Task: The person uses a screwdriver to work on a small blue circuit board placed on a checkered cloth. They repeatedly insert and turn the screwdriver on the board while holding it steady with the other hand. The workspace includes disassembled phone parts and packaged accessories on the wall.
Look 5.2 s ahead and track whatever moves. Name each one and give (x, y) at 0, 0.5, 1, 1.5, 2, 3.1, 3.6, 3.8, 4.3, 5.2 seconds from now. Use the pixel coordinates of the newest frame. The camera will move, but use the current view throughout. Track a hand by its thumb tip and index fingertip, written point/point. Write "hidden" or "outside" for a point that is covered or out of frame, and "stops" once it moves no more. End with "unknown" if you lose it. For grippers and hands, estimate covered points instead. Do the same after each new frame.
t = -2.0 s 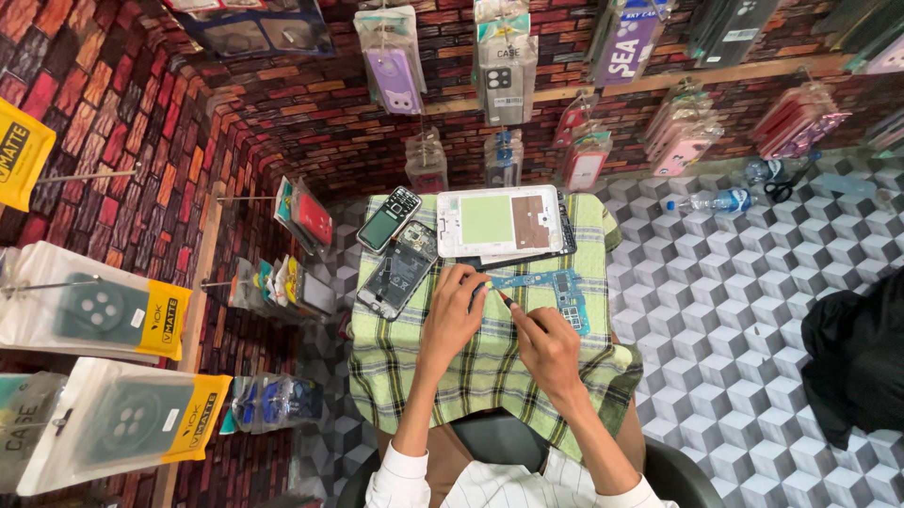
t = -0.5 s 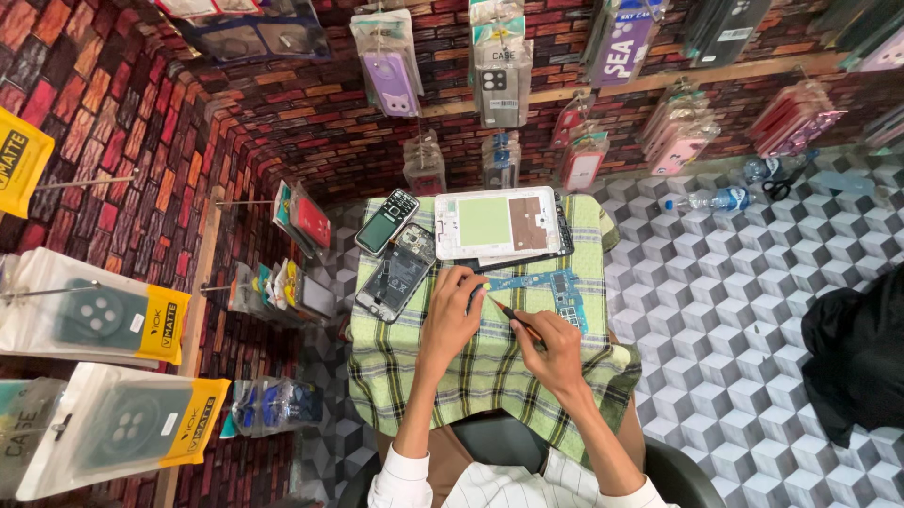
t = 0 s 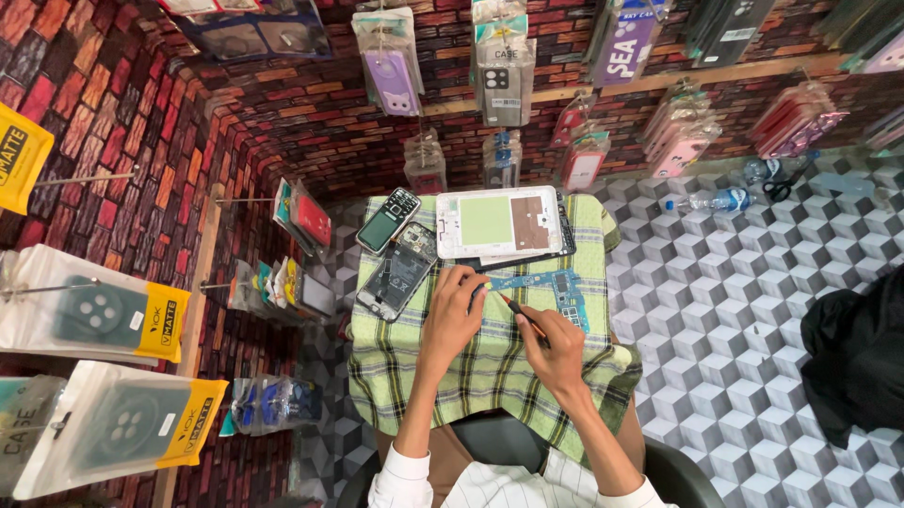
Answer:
black and orange screwdriver: (524, 316) (519, 314) (515, 313) (516, 315) (529, 311) (522, 314) (512, 311) stops
right hand: (520, 317)/(524, 308) (518, 316)/(518, 306) (514, 319)/(517, 309) (514, 318)/(515, 309) (522, 311)/(527, 298) (519, 315)/(523, 308) (511, 323)/(519, 314) (510, 323)/(514, 319) (502, 325)/(508, 326) (509, 321)/(514, 313)

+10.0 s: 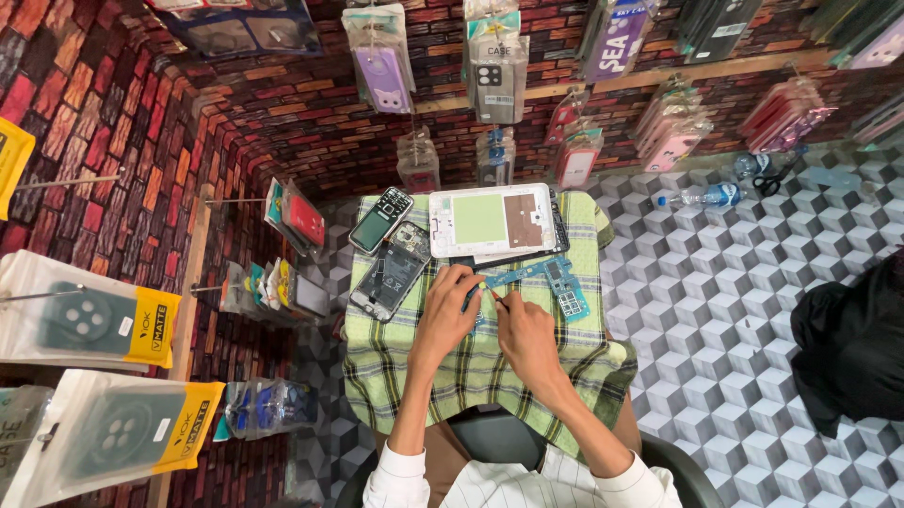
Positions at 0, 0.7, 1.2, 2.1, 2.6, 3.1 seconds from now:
black and orange screwdriver: (503, 302) (504, 293) (520, 300) (489, 277) stops
right hand: (498, 306)/(508, 308) (503, 299)/(506, 293) (513, 300)/(522, 292) (491, 288)/(501, 287) stops

